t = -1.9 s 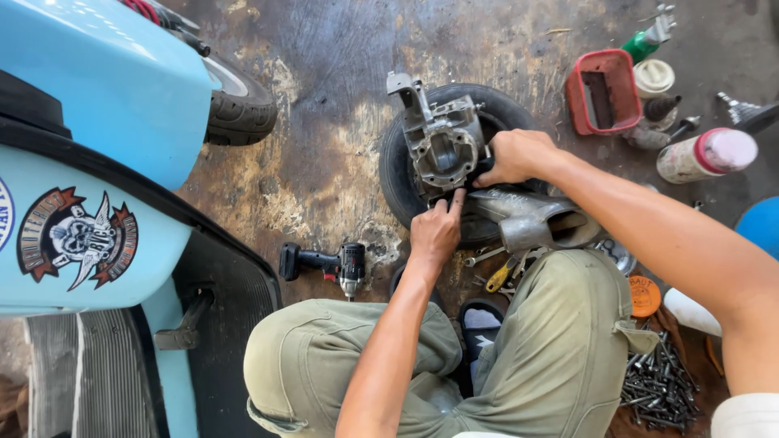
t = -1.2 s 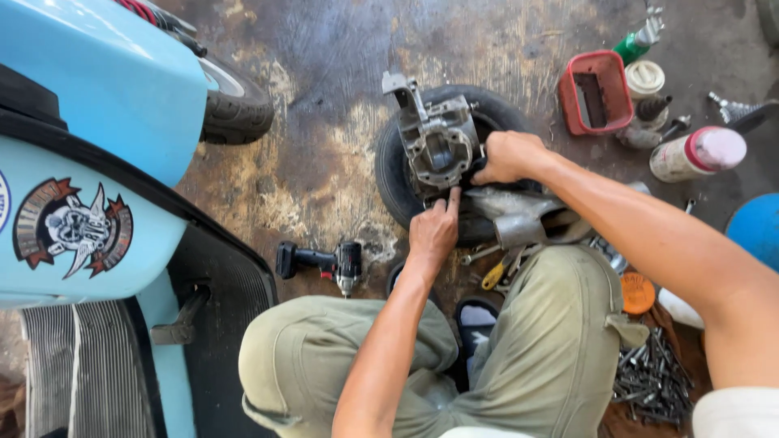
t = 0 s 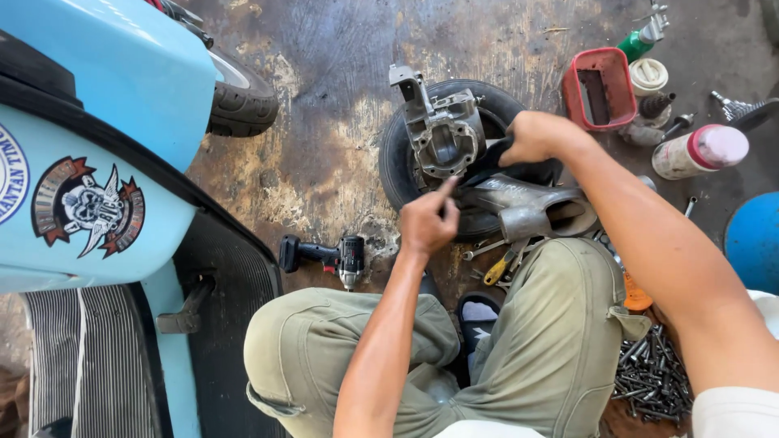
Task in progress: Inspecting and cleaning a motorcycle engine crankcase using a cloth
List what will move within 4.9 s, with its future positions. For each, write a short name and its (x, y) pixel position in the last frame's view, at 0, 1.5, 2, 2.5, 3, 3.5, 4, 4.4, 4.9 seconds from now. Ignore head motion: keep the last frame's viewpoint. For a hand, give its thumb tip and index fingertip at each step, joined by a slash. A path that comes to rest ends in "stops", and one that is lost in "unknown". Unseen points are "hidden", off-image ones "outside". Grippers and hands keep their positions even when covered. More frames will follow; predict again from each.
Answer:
dark patterned cloth: (489, 159) (553, 127) (550, 127) (550, 130) (547, 131) (547, 133) (546, 132) (544, 129) (540, 128)
left hand: (450, 203)/(458, 177) (451, 176)/(426, 160) (428, 167)/(427, 168) (432, 145)/(425, 151) (439, 142)/(424, 147) (444, 134)/(425, 147) (460, 129)/(427, 148) (472, 137)/(425, 147) (486, 149)/(416, 143)
right hand: (498, 164)/(516, 153) (550, 123)/(567, 128) (550, 123)/(565, 126) (551, 128)/(565, 131) (547, 129)/(561, 130) (545, 130)/(562, 128) (542, 134)/(558, 129) stops

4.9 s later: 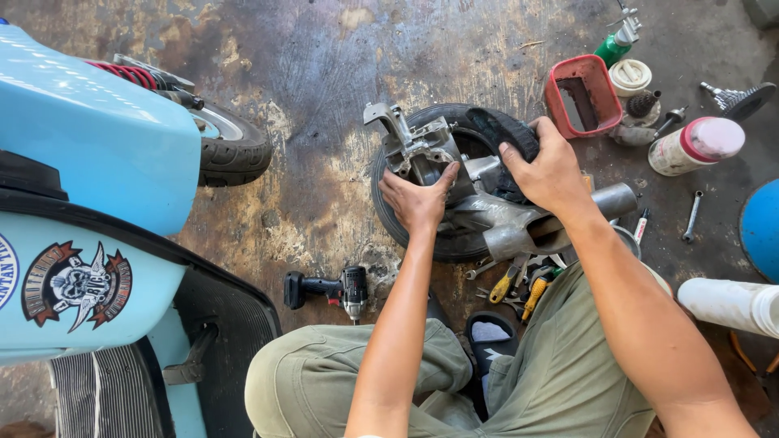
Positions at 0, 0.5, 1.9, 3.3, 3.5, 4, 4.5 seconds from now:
left hand: (458, 167)/(393, 169) (451, 191)/(388, 166) (442, 202)/(394, 166) (429, 199)/(406, 181) (429, 198)/(406, 180) (425, 199)/(408, 182) (417, 200)/(412, 188)

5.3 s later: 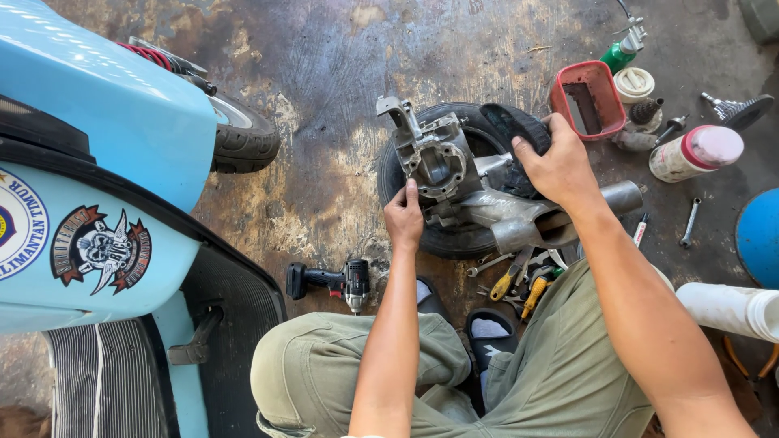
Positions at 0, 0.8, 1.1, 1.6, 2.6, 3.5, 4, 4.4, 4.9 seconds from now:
left hand: (413, 183)/(418, 184) (400, 156)/(400, 162) (398, 156)/(401, 164) (375, 158)/(386, 167) (430, 140)/(430, 135) (425, 147)/(431, 135) (445, 139)/(428, 138) (468, 153)/(427, 136) (448, 147)/(429, 134)

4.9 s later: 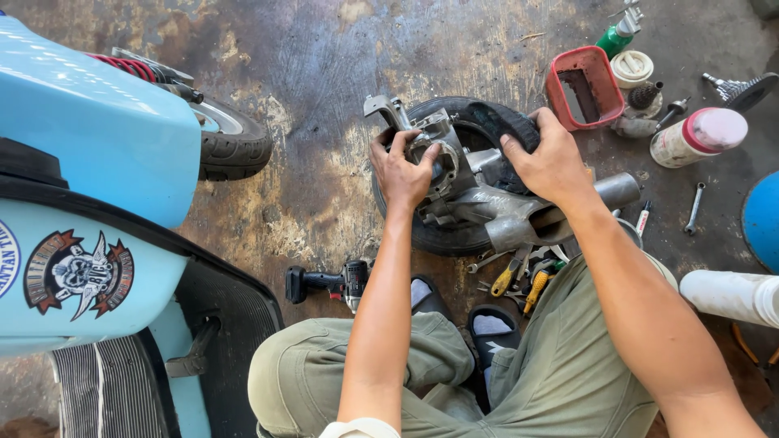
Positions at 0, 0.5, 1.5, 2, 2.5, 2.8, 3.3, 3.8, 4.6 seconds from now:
dark patterned cloth: (506, 134) (506, 133) (517, 139) (544, 143) (536, 146) (578, 162) (736, 146) outside outside
silver engine crankcase: (463, 183) (462, 184) (462, 196) (463, 196) (466, 195) (481, 188) stops
left hand: (439, 146)/(419, 134) (450, 154)/(416, 125) (429, 199)/(371, 150) (412, 198)/(407, 192) (407, 202)/(404, 187) (358, 159)/(367, 158) (395, 160)/(387, 163) (754, 224)/outside (765, 257)/(775, 226)
right hand: (504, 141)/(520, 131) (504, 140)/(520, 130) (517, 146)/(528, 114) (547, 149)/(560, 123) (534, 156)/(543, 139) (595, 160)/(603, 148) (775, 129)/outside outside outside

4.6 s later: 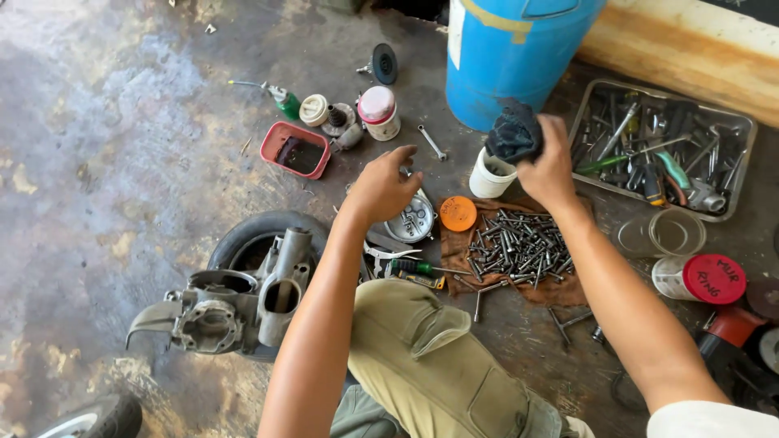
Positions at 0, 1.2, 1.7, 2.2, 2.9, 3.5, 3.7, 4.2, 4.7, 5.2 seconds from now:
dark patterned cloth: (514, 134) (465, 197) (478, 181) (459, 219) (462, 205) (473, 179) (476, 179) (471, 173) (491, 156) (466, 189)
left hand: (419, 177)/(413, 151) (442, 217)/(442, 223) (434, 193)/(435, 202) (395, 204)/(396, 157) (394, 194)/(395, 175) (395, 185)/(395, 179) (406, 184)/(406, 177) (395, 173)/(389, 171) (423, 186)/(413, 176) (417, 181)/(409, 192)
right hand: (523, 154)/(525, 118) (473, 194)/(470, 150) (583, 125)/(522, 90) (492, 212)/(500, 173) (541, 180)/(541, 168) (552, 125)/(586, 113) (548, 127)/(563, 121) (553, 133)/(555, 124) (566, 116)/(558, 104) (511, 157)/(510, 154)

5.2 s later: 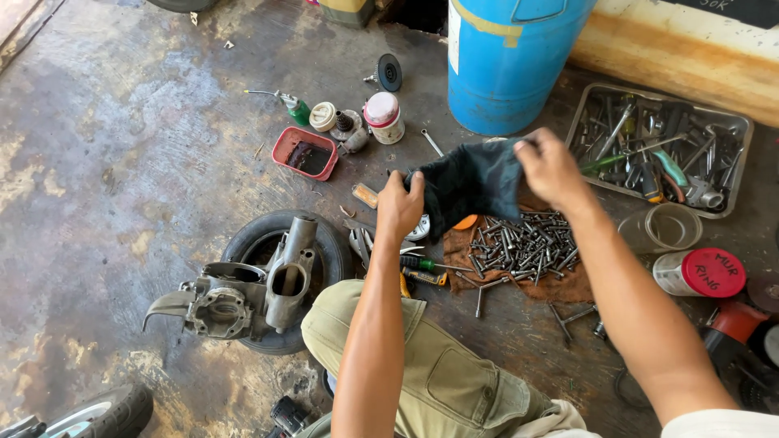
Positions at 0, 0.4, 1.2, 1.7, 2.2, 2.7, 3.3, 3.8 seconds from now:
dark patterned cloth: (469, 183) (443, 203) (503, 137) (505, 155) (514, 154) stops
left hand: (420, 175)/(413, 186) (440, 194)/(426, 183) (402, 172)/(397, 165) (402, 171)/(396, 165) (398, 162)/(393, 154) (222, 187)/(225, 170) (171, 327)/(167, 339) (163, 319)/(203, 305)
right hand: (511, 150)/(511, 148) (474, 191)/(460, 168) (515, 122)/(523, 118) (511, 160)/(540, 154) (501, 163)/(510, 149) (418, 160)/(402, 133) (245, 279)/(241, 265) (218, 293)/(247, 286)

